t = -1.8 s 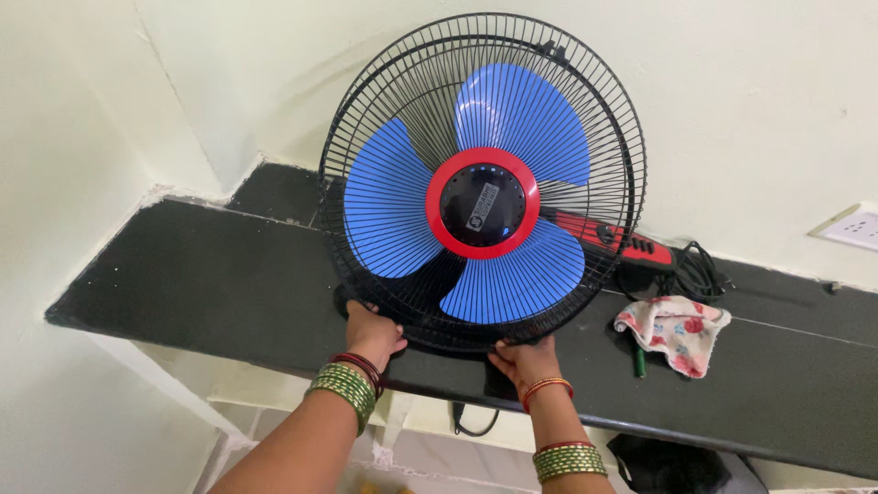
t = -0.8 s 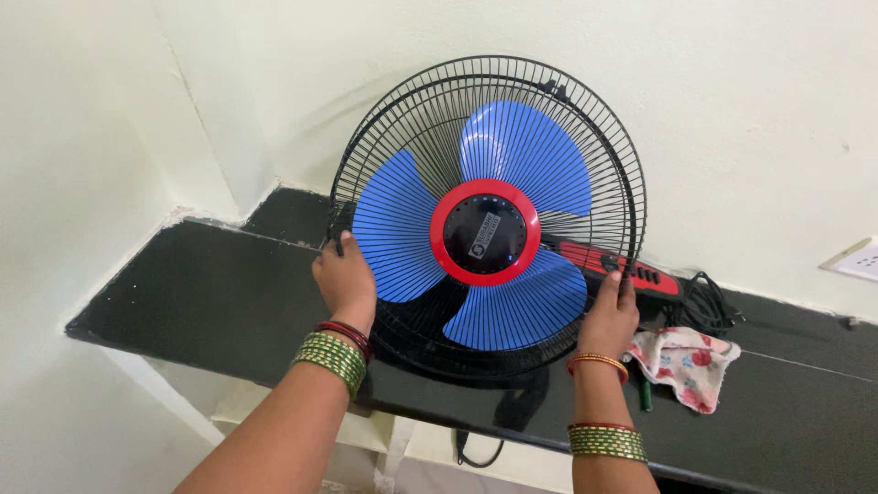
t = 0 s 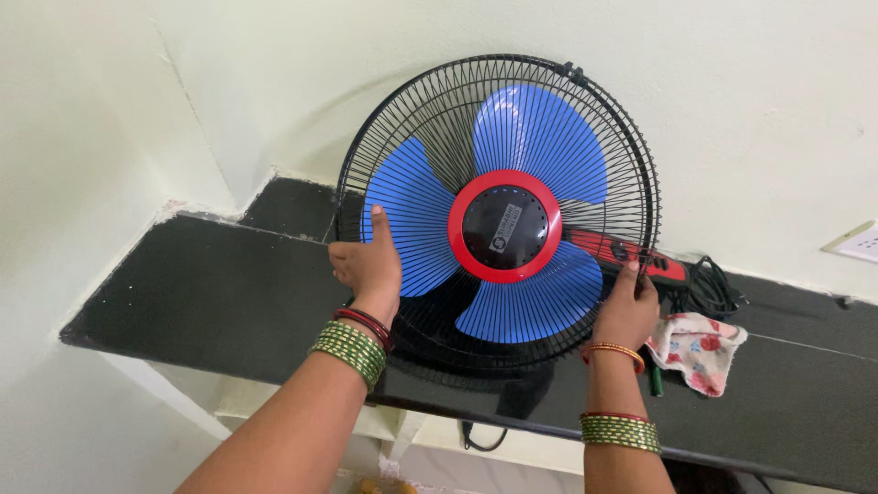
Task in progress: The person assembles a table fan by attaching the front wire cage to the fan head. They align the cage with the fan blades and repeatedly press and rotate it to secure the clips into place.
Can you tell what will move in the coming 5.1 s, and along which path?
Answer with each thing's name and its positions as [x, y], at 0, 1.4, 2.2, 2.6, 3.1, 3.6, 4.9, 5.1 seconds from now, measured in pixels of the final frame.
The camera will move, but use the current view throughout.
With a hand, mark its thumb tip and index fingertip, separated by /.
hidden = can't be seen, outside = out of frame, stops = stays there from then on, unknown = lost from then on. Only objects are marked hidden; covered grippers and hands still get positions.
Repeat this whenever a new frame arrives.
black wire front fan cage with red hub: [505, 226] [511, 232] [521, 238] [519, 244] [503, 246] [499, 249] stops
left hand: [379, 209]/[342, 248] [358, 201]/[338, 230] [359, 170]/[349, 191] [378, 125]/[365, 148] [404, 84]/[393, 115] [410, 82]/[394, 112] [452, 63]/[427, 92] [457, 62]/[430, 84]
right hand: [633, 261]/[639, 275] [640, 263]/[644, 263] [661, 271]/[650, 279] [676, 270]/[659, 281] [665, 218]/[631, 223] [651, 218]/[630, 227] [643, 179]/[627, 202] [641, 184]/[626, 204]

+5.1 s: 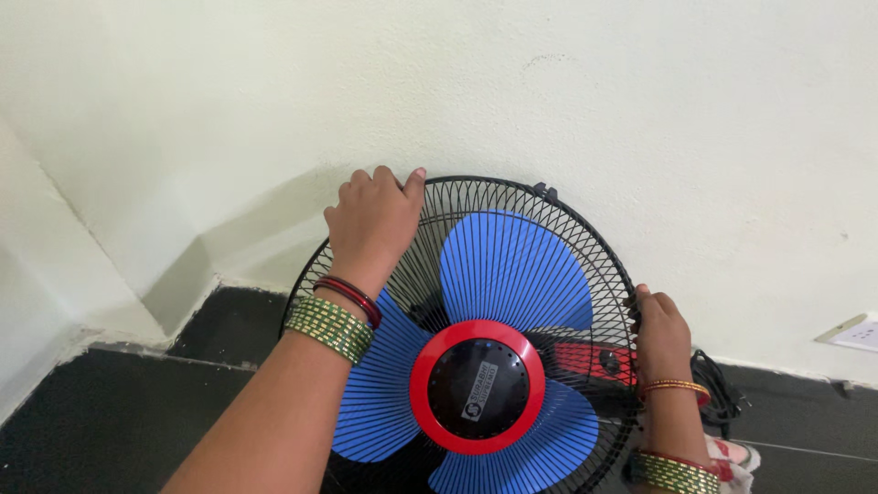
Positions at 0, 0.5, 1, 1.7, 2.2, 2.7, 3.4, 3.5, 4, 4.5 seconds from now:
black wire front fan cage with red hub: [477, 387] [479, 383] [474, 343] [466, 328] [458, 322] [456, 325] [455, 332] [454, 337] [463, 357] [473, 375]
left hand: [418, 174]/[389, 194] [434, 171]/[420, 187] [447, 173]/[431, 197] [476, 176]/[449, 196] [504, 189]/[478, 201] [501, 189]/[477, 199] [499, 185]/[476, 194] [490, 181]/[472, 193] [406, 177]/[387, 218] [376, 183]/[380, 229]
right hand: [645, 290]/[629, 311] [640, 282]/[619, 279] [614, 262]/[596, 279] [584, 215]/[556, 229] [534, 195]/[534, 212] [529, 189]/[528, 207] [532, 197]/[533, 209] [552, 206]/[544, 222] [589, 228]/[578, 253] [601, 225]/[579, 248]

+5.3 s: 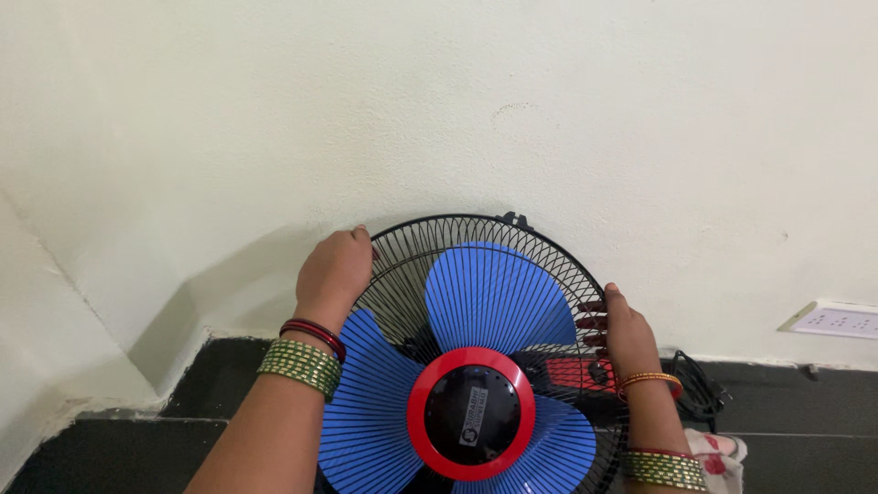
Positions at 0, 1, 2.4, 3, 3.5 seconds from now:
black wire front fan cage with red hub: [471, 413] [435, 385] [455, 396] [454, 399] [446, 396]
green-handled screwdriver: hidden hidden outside [628, 487] [635, 475]
left hand: [359, 228]/[373, 263] [577, 273]/[565, 238] [600, 281]/[582, 292] stops
right hand: [613, 287]/[580, 311] [601, 287]/[577, 304] [644, 445]/[636, 438] [630, 450]/[645, 466] [625, 453]/[636, 469]

